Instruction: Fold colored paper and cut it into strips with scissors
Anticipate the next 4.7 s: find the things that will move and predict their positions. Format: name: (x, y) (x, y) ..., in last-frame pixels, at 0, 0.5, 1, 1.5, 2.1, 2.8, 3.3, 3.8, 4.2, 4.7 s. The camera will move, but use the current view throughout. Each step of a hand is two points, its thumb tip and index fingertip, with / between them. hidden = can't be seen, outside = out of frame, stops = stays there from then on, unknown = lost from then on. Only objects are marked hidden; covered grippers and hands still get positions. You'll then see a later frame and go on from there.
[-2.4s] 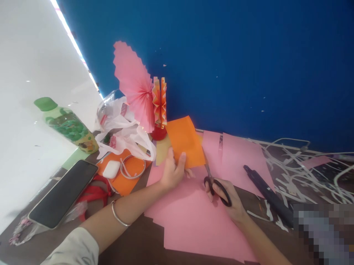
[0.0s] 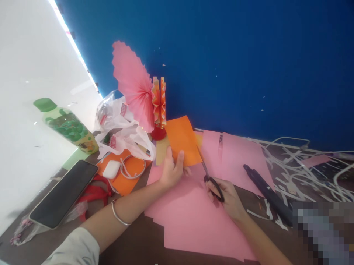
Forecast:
folded orange paper: (183, 141) (182, 142) (184, 143) (185, 144) (187, 144) (189, 145) (190, 147) (192, 148) (193, 149) (194, 150)
left hand: (183, 150)/(180, 152) (183, 150)/(180, 149) (185, 151)/(181, 152) (186, 152)/(182, 154) (187, 153)/(183, 154) (188, 154)/(184, 154) (189, 156)/(186, 155) (189, 156)/(188, 155) stops

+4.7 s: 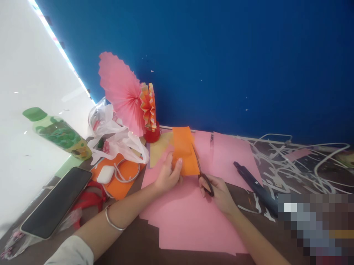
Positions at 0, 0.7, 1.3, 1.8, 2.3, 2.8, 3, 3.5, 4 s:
folded orange paper: (185, 151) (186, 153) (186, 154) (188, 155) (189, 156) (196, 165) stops
black-handled scissors: (201, 172) (201, 172) (202, 172) (202, 171) (204, 171) (211, 172) stops
left hand: (181, 159)/(182, 157) (182, 160)/(182, 158) (183, 160)/(182, 159) (184, 162)/(183, 159) (183, 162)/(183, 159) (190, 172)/(193, 167) (190, 174)/(195, 168) (190, 174)/(194, 169) (191, 175)/(193, 171)
right hand: (200, 176)/(203, 188) (200, 176)/(203, 187) (201, 176)/(202, 186) (201, 175)/(203, 186) (202, 175)/(204, 187) (209, 172)/(199, 175) (210, 173)/(198, 172) (209, 172)/(198, 169) (210, 172)/(197, 165)

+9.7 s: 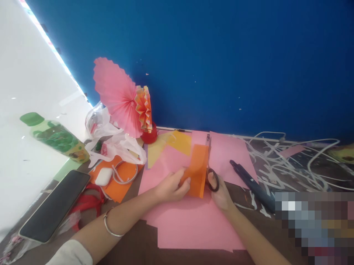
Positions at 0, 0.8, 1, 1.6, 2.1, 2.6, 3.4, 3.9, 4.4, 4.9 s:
folded orange paper: (196, 171) (189, 162) (181, 151) (174, 148) (181, 152) stops
black-handled scissors: (209, 169) (212, 168) (211, 170) (203, 192) stops
left hand: (188, 180)/(191, 174) (185, 169)/(185, 166) (179, 160)/(178, 160) (176, 155)/(173, 156) (180, 161)/(177, 160) (180, 162)/(177, 161) stops
right hand: (208, 170)/(195, 166) (211, 171)/(204, 178) (210, 174)/(203, 181) (198, 198)/(206, 210) (201, 195)/(202, 206) (200, 197)/(201, 206) (202, 198)/(202, 207) stops

